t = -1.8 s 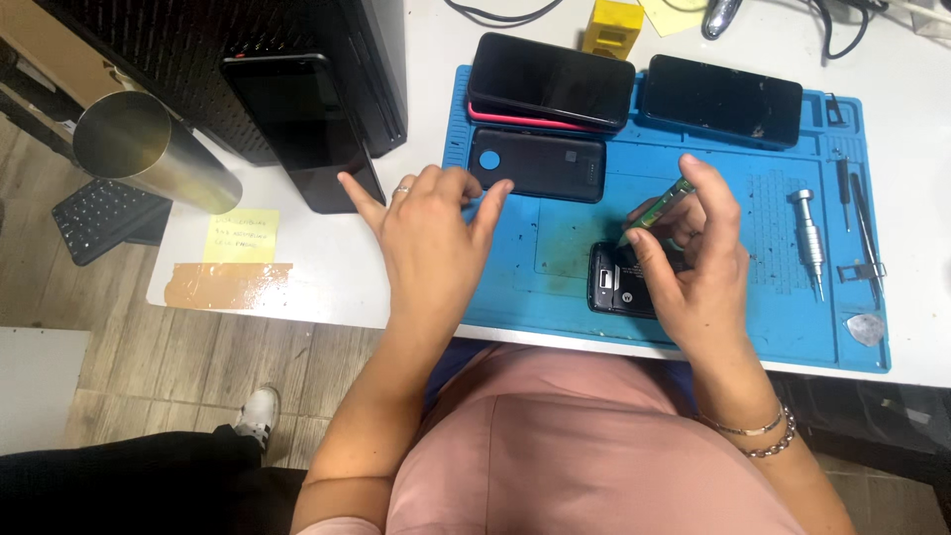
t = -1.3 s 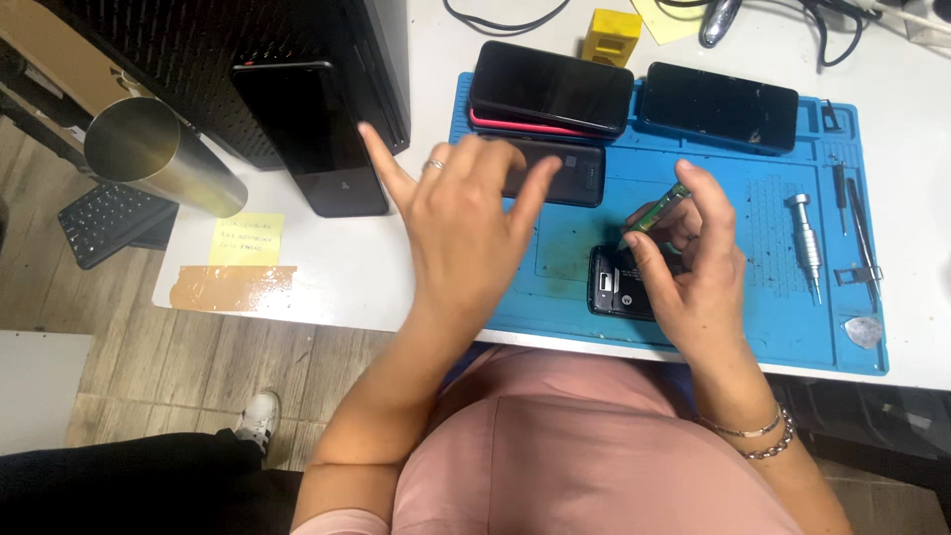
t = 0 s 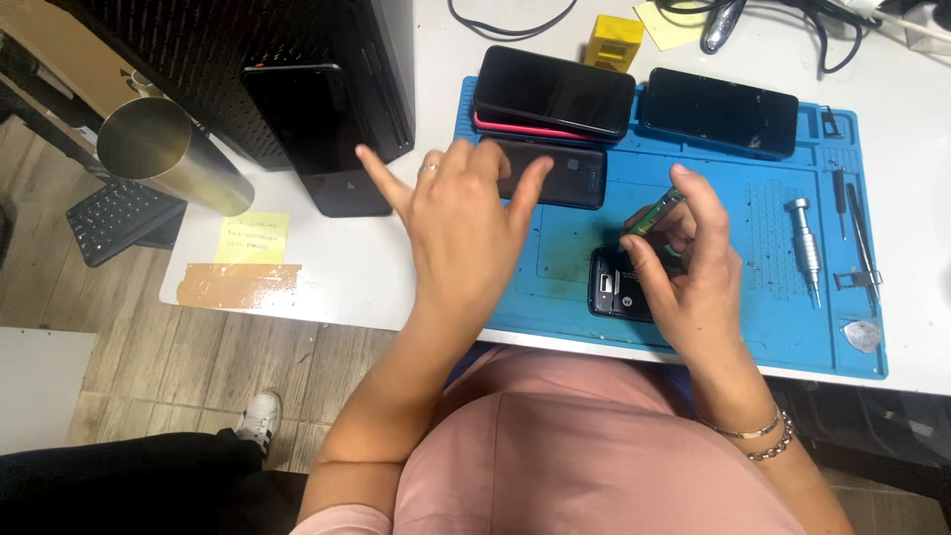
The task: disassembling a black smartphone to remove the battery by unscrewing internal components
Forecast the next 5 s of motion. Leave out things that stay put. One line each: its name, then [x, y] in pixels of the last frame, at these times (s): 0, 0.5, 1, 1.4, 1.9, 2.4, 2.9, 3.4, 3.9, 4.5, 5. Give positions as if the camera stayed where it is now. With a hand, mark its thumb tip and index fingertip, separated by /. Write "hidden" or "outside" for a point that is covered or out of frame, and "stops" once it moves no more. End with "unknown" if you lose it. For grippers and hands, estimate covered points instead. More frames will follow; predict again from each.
left hand: [545, 163]/[505, 184] [521, 186]/[481, 209] [529, 146]/[490, 176] [603, 237]/[565, 247] [517, 182]/[482, 210] [513, 195]/[485, 223] [516, 191]/[486, 217] [532, 178]/[501, 200] [543, 200]/[510, 217] [513, 182]/[482, 204] [538, 183]/[504, 203]

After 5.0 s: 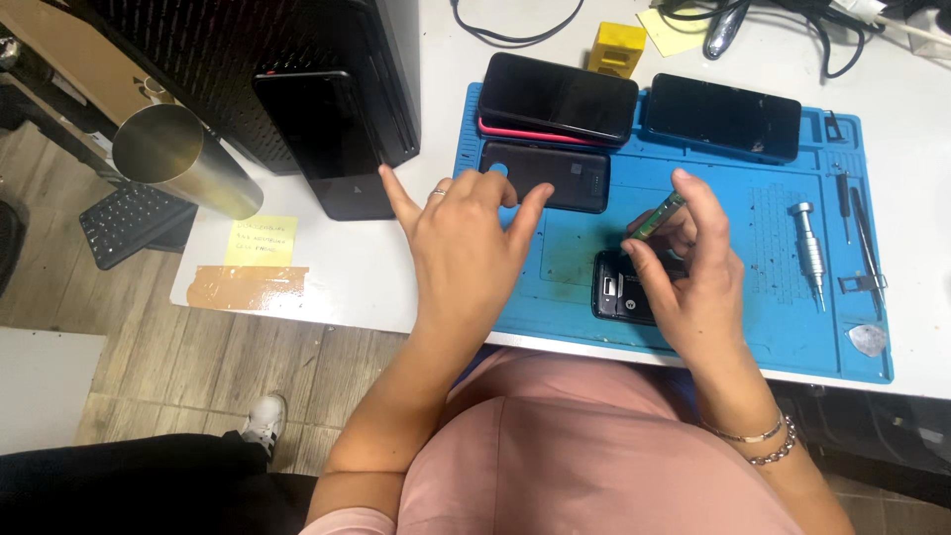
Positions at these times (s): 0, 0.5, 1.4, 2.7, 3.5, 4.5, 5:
green precision screwdriver: [657, 218] [655, 219] [654, 216] [658, 211] [660, 213] [710, 213] [715, 213]
left hand: [543, 188]/[509, 207] [528, 168]/[496, 192] [581, 255]/[583, 231] [585, 257]/[593, 245] [589, 258]/[600, 248] [570, 236]/[573, 232] [499, 234]/[437, 182]
right hand: [634, 242]/[683, 176] [633, 242]/[685, 172] [642, 238]/[678, 167] [643, 235]/[689, 158] [643, 238]/[689, 167] [679, 234]/[764, 177] [684, 233]/[769, 178]

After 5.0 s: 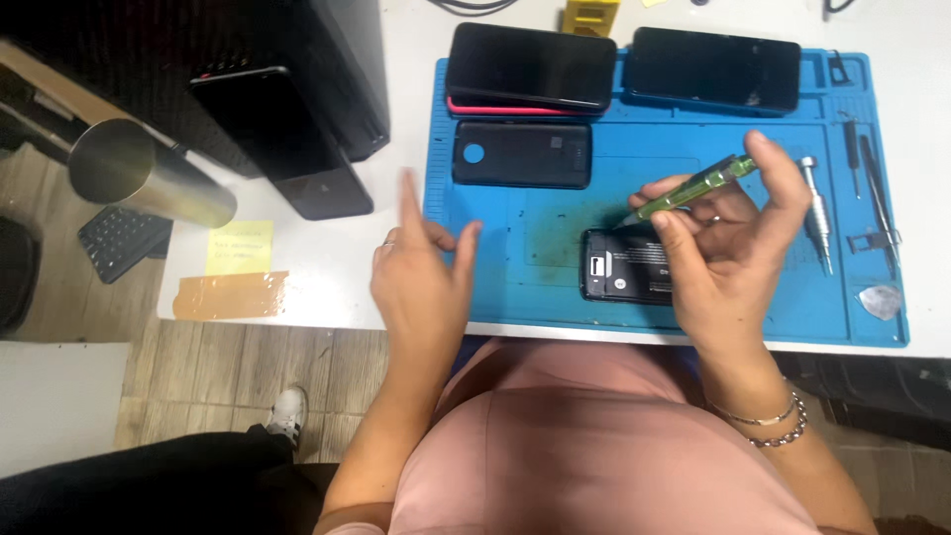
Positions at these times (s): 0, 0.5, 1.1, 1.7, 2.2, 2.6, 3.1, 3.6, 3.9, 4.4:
green precision screwdriver: [692, 189] [680, 194] [682, 192] [678, 193] [679, 193] [749, 178] [659, 241] [646, 254] [629, 265] [623, 266]
left hand: [473, 225]/[402, 175] [424, 172]/[301, 150] [434, 215]/[331, 188] [427, 202]/[319, 174] [488, 224]/[411, 168] [627, 324]/[616, 188] [592, 305]/[613, 197] [581, 300]/[611, 203] [582, 293]/[607, 202] [585, 292]/[605, 201]
right hand: [661, 212]/[748, 146] [654, 214]/[736, 148] [656, 214]/[740, 143] [651, 215]/[731, 145] [654, 215]/[737, 145] [705, 203]/[820, 124] [633, 269]/[704, 205] [623, 281]/[686, 222] [628, 290]/[660, 237] [629, 286]/[650, 240]

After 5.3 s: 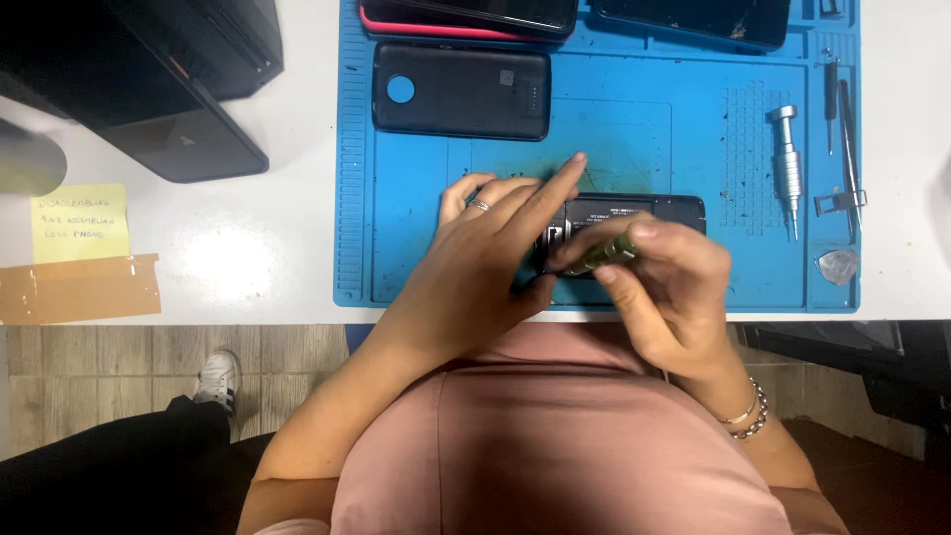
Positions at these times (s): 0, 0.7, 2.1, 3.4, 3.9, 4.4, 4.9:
green precision screwdriver: [602, 254] [604, 256] [609, 247] [674, 239] [701, 224] [622, 236] [604, 237]
left hand: [544, 274]/[580, 168] [542, 275]/[579, 167] [537, 283]/[579, 171] [554, 258]/[554, 269] [510, 182]/[514, 171] [523, 243]/[550, 243] [513, 241]/[540, 247]
right hand: [609, 272]/[643, 230] [601, 272]/[636, 227] [570, 273]/[647, 217] [619, 259]/[750, 207] [645, 242]/[787, 185] [589, 270]/[675, 193] [572, 266]/[652, 194]

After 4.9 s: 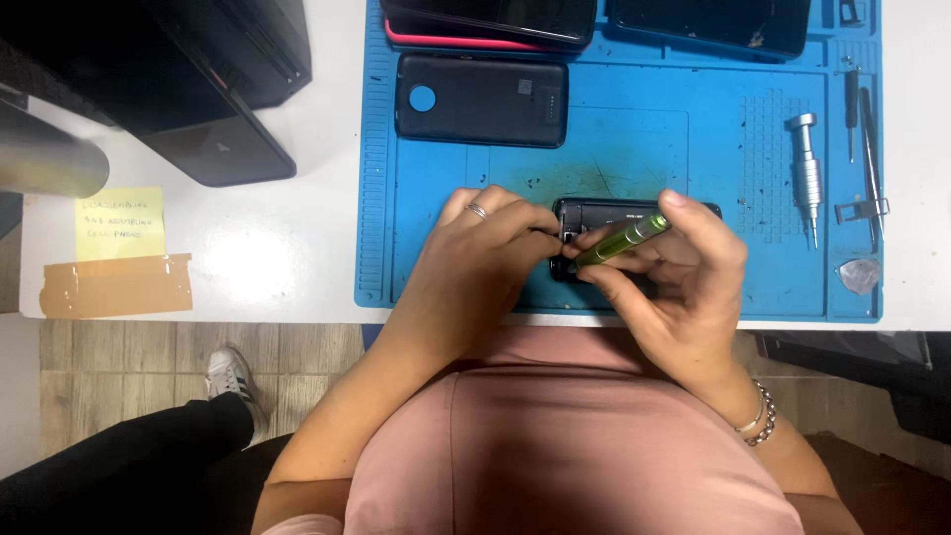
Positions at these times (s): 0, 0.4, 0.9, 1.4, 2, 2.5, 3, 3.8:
green precision screwdriver: [620, 242] [612, 251] [614, 247] [597, 263] [590, 255] stops
right hand: [587, 271]/[668, 199] [587, 278]/[654, 214] [587, 277]/[659, 206] [569, 284]/[617, 239] [575, 272]/[612, 225] [585, 270]/[607, 222] [590, 275]/[618, 227] [589, 275]/[621, 230]

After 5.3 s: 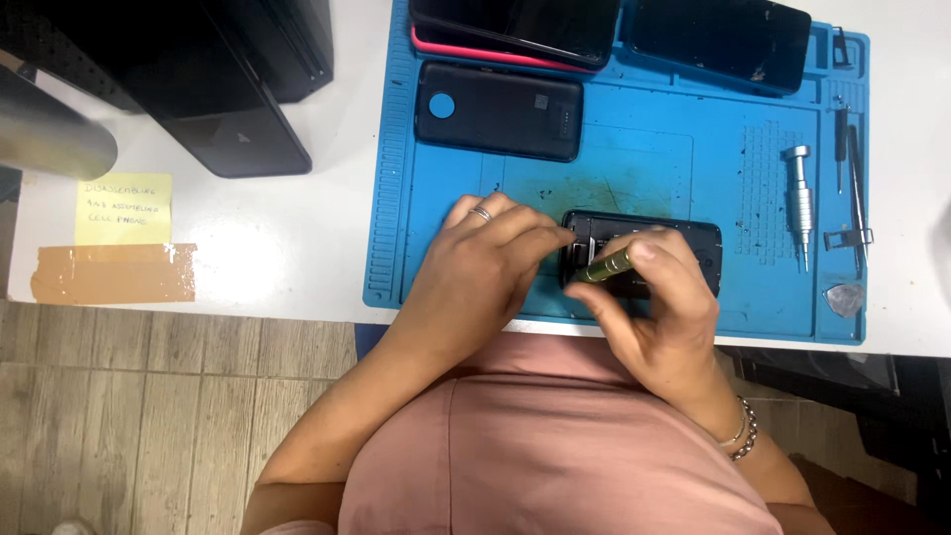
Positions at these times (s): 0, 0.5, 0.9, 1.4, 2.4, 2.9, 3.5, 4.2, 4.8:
green precision screwdriver: [608, 266] [613, 258] [614, 255] [636, 253] [727, 248] [814, 224] [720, 240] [616, 267] [631, 275]
left hand: [539, 252]/[572, 238] [545, 251]/[575, 239] [546, 248]/[573, 239] [543, 251]/[577, 239] [550, 189]/[560, 183] [593, 241]/[597, 201] [591, 289]/[632, 181] [583, 288]/[609, 167] [586, 294]/[610, 170]
right hand: [573, 286]/[636, 247] [578, 287]/[644, 228] [580, 287]/[637, 227] [619, 286]/[690, 225] [678, 265]/[820, 220] [742, 237]/[930, 188] [665, 264]/[801, 199] [606, 285]/[625, 237] [600, 292]/[668, 261]

